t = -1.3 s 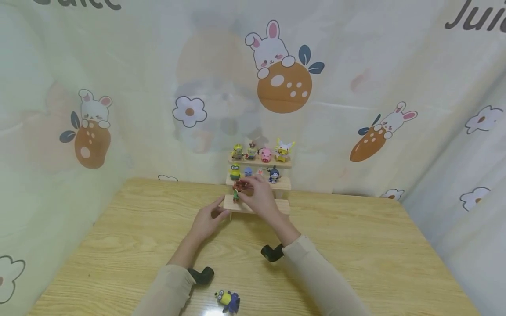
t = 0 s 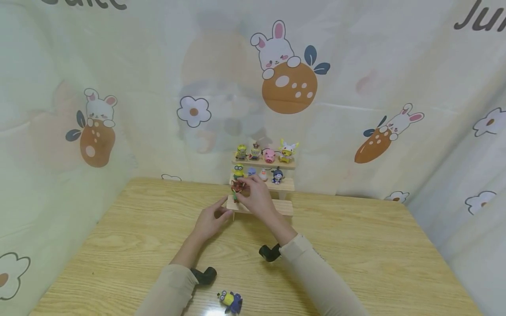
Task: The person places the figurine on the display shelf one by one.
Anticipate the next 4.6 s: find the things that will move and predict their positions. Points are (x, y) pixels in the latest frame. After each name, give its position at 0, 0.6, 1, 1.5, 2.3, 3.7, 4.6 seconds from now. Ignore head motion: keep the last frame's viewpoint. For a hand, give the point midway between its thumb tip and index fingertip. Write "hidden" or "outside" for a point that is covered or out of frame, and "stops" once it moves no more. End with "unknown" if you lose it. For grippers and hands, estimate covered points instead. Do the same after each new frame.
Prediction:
yellow minion figurine with blue cape: (231, 301) (231, 301) (231, 301) (231, 301) (231, 295) (254, 258) (253, 258)
right hand: (246, 186) (248, 185) (247, 213) (235, 280) (234, 295) (259, 245) (255, 251)

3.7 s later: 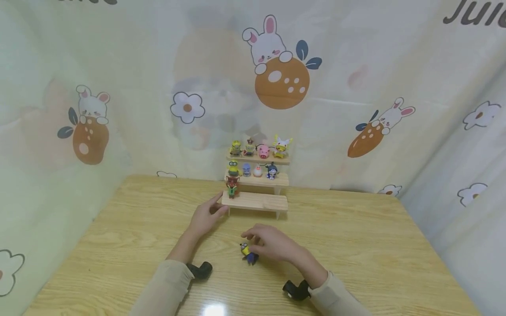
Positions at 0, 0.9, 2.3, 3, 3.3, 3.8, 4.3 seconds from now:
yellow minion figurine with blue cape: (249, 253) (249, 253) (247, 231) (247, 231) (248, 231) (247, 230) (247, 219)
right hand: (254, 239) (250, 246) (253, 225) (256, 228) (254, 225) (255, 225) (256, 213)

